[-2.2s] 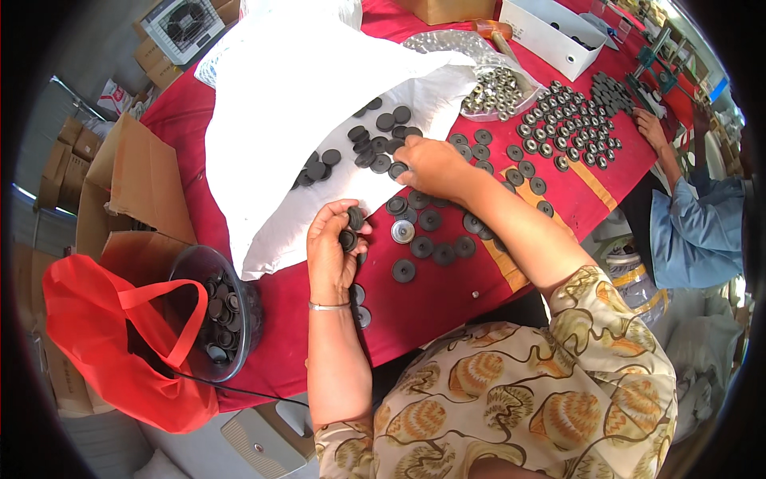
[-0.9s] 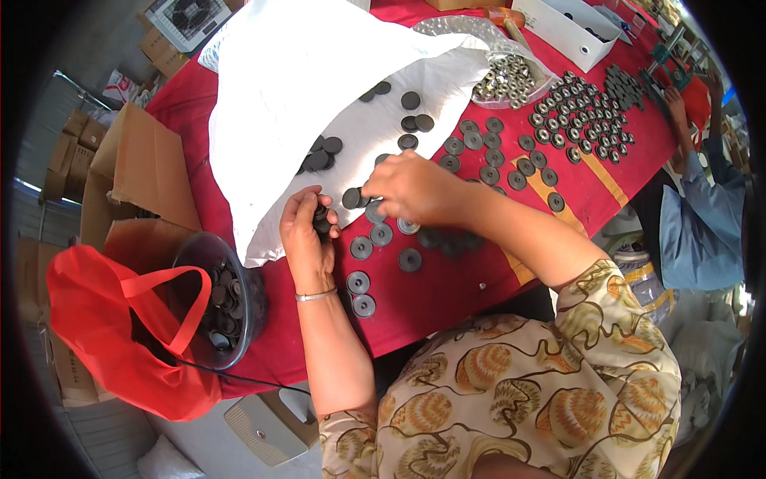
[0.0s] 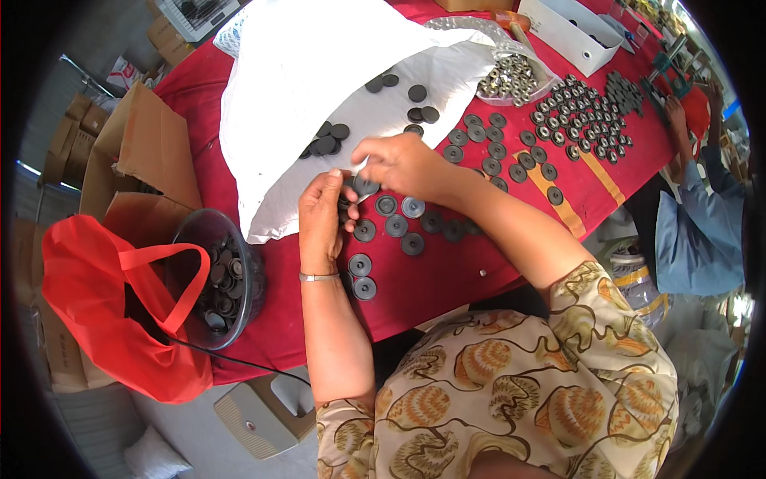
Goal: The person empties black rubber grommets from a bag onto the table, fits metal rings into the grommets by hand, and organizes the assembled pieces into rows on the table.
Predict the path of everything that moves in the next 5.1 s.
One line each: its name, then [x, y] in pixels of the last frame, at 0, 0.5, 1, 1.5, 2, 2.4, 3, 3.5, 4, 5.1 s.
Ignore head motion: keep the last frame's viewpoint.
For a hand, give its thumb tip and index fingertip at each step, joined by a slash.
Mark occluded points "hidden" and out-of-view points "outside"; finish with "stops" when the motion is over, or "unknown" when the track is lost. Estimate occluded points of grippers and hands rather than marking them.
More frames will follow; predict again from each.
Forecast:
handful of black rubber grommets: [343, 211] [335, 207] [327, 203] [320, 200] [334, 208] [345, 205] hidden hidden hidden hidden
left hand: [338, 172]/[349, 175] [334, 181]/[341, 186] [347, 185]/[332, 175] [312, 181]/[328, 179] [329, 187]/[343, 188] [331, 181]/[347, 190] [183, 278]/[179, 278] [355, 168]/[362, 176] [346, 168]/[355, 168] [338, 174]/[344, 169]
right hand: [368, 176]/[362, 165] [399, 216]/[395, 203] [394, 217]/[394, 211] [395, 211]/[389, 198] [400, 217]/[398, 199] [379, 197]/[379, 170] [389, 231]/[374, 222] [393, 157]/[385, 145] [387, 142]/[383, 140] [426, 130]/[411, 113]

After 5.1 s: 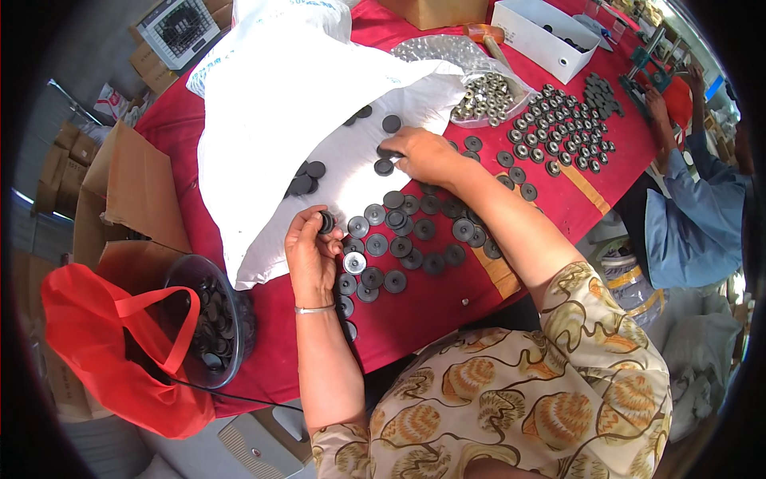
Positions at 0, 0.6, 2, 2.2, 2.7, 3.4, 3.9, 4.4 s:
handful of black rubber grommets: [326, 223] [332, 224] [315, 236] [322, 237] [324, 237] [317, 240] [293, 240] [286, 244]
left hand: [316, 213]/[322, 207] [321, 213]/[329, 206] [301, 210]/[317, 208] [310, 212]/[321, 208] [313, 211]/[322, 206] [292, 210]/[314, 207] [272, 215]/[286, 210] [265, 221]/[275, 215]
right hand: [402, 159]/[386, 143] [392, 165]/[379, 159] [383, 140]/[379, 127] [359, 180]/[346, 167] [355, 177]/[347, 175] [317, 208]/[312, 197] [252, 205]/[242, 187] [334, 191]/[327, 187]

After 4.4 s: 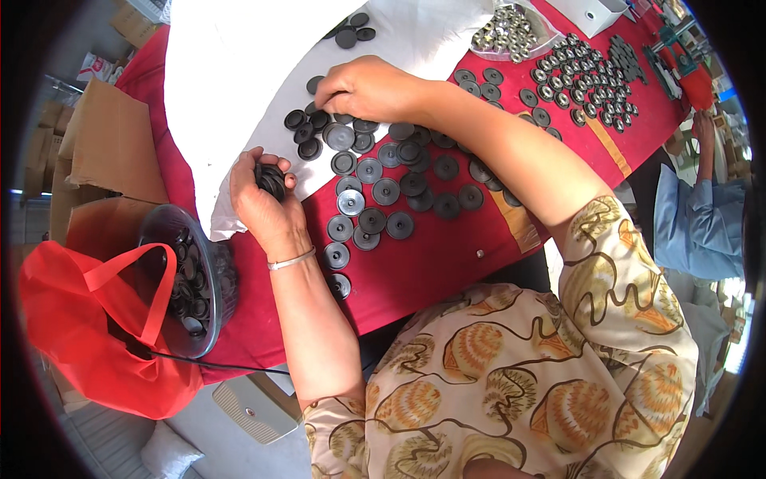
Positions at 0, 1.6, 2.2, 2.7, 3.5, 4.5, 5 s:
handful of black rubber grommets: [270, 181] [287, 189] [246, 238] [214, 283] hidden hidden hidden
left hand: [246, 155]/[258, 148] [311, 170]/[315, 176] [300, 219]/[287, 197] [223, 266]/[215, 261] [325, 157]/[330, 155] [306, 151]/[319, 154] [360, 173]/[343, 174]
right hand: [328, 118]/[320, 113] [321, 163]/[300, 134] [346, 130]/[338, 120] [371, 143]/[369, 136] [368, 185]/[352, 162] [364, 122]/[362, 112] [376, 145]/[378, 137]

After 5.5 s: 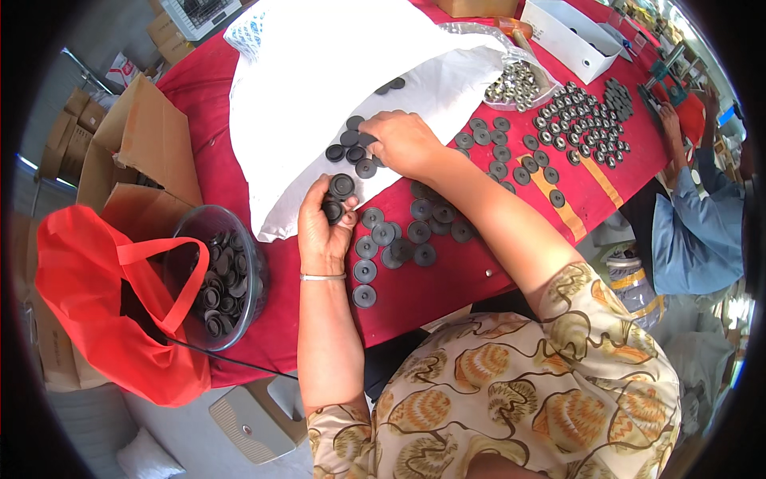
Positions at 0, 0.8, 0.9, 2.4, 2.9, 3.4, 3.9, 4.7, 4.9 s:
handful of black rubber grommets: [337, 198] [314, 205] [314, 205] [325, 222] hidden hidden hidden hidden hidden
handful of black rubber grommets: hidden hidden hidden hidden hidden [375, 187] [335, 193] [320, 193] [321, 193]
left hand: [322, 176]/[337, 180] [301, 178]/[313, 175] [301, 178]/[313, 174] [317, 211]/[326, 191] [280, 244]/[294, 242] [353, 163]/[382, 168] [324, 171]/[339, 169] [298, 171]/[322, 168] [300, 170]/[323, 168]
right hand: [372, 146]/[365, 132] [378, 171]/[370, 158] [377, 175]/[368, 159] [353, 177]/[347, 163] [372, 180]/[366, 162] [403, 178]/[374, 162] [365, 136]/[356, 122] [351, 151]/[356, 145] [369, 163]/[365, 150]

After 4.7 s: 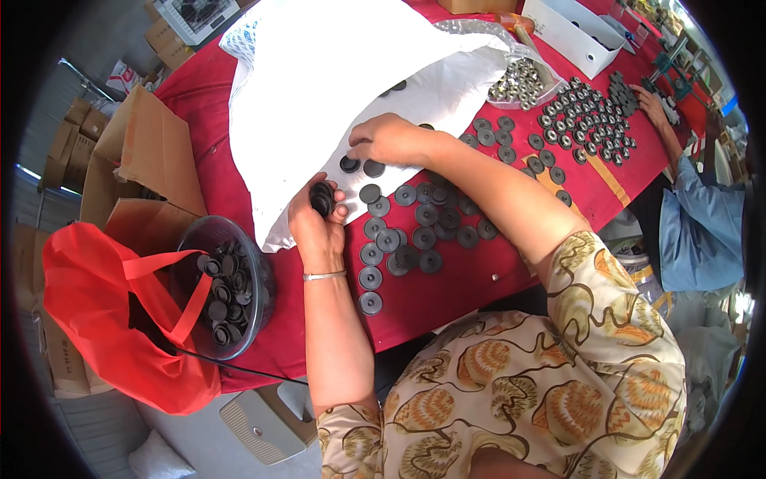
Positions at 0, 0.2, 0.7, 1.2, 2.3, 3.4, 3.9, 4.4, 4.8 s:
handful of black rubber grommets: [322, 199] [323, 199] [328, 200] [337, 195] [354, 201] [340, 204] [346, 203] [343, 211] [328, 204]
left hand: [299, 177]/[323, 174] [301, 177]/[325, 174] [312, 183]/[328, 176] [310, 174]/[337, 171] [337, 169]/[353, 172] [322, 173]/[337, 172] [332, 170]/[342, 166] [331, 176]/[343, 178] [311, 174]/[325, 174]
right hand: [352, 156]/[357, 148] [371, 166]/[366, 153] [377, 142]/[365, 141] [363, 166]/[346, 156] [399, 140]/[388, 119] [370, 162]/[361, 151] [388, 136]/[380, 122] [419, 155]/[406, 142] [378, 202]/[369, 197]

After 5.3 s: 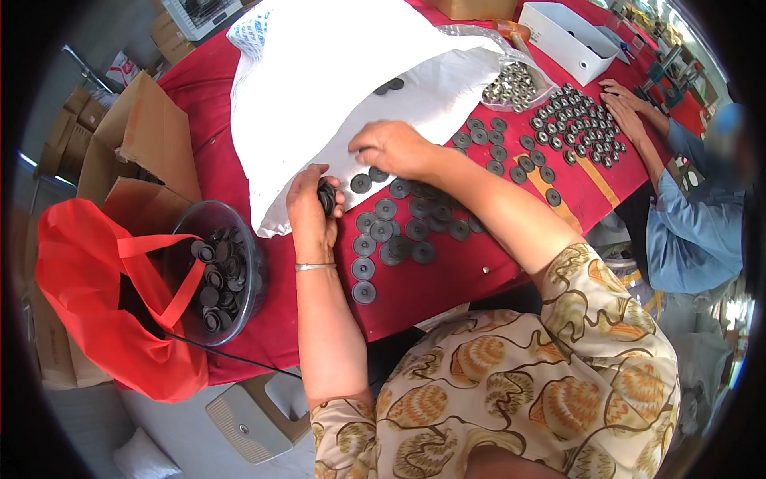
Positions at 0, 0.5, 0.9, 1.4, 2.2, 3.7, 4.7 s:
handful of black rubber grommets: [326, 198] [305, 231] hidden hidden hidden hidden hidden
group of black rubber grommets: [433, 216] [500, 219] [534, 214] [545, 207] [594, 169] [615, 145] [615, 145]
group of grommets with metal rings: [592, 126] [592, 126] [592, 126] [592, 126] [592, 126] [606, 106] [612, 109]
left hand: [314, 164]/[326, 166] [284, 194]/[305, 192] [186, 274]/[171, 272] [389, 180]/[372, 155] [487, 176]/[476, 143] [522, 206]/[509, 165] [517, 206]/[515, 164]
right hand: [362, 161]/[355, 149] [424, 201]/[416, 178] [457, 222]/[457, 187] [444, 217]/[438, 180] [512, 190]/[508, 160] [589, 104]/[591, 96] [613, 138]/[613, 129]

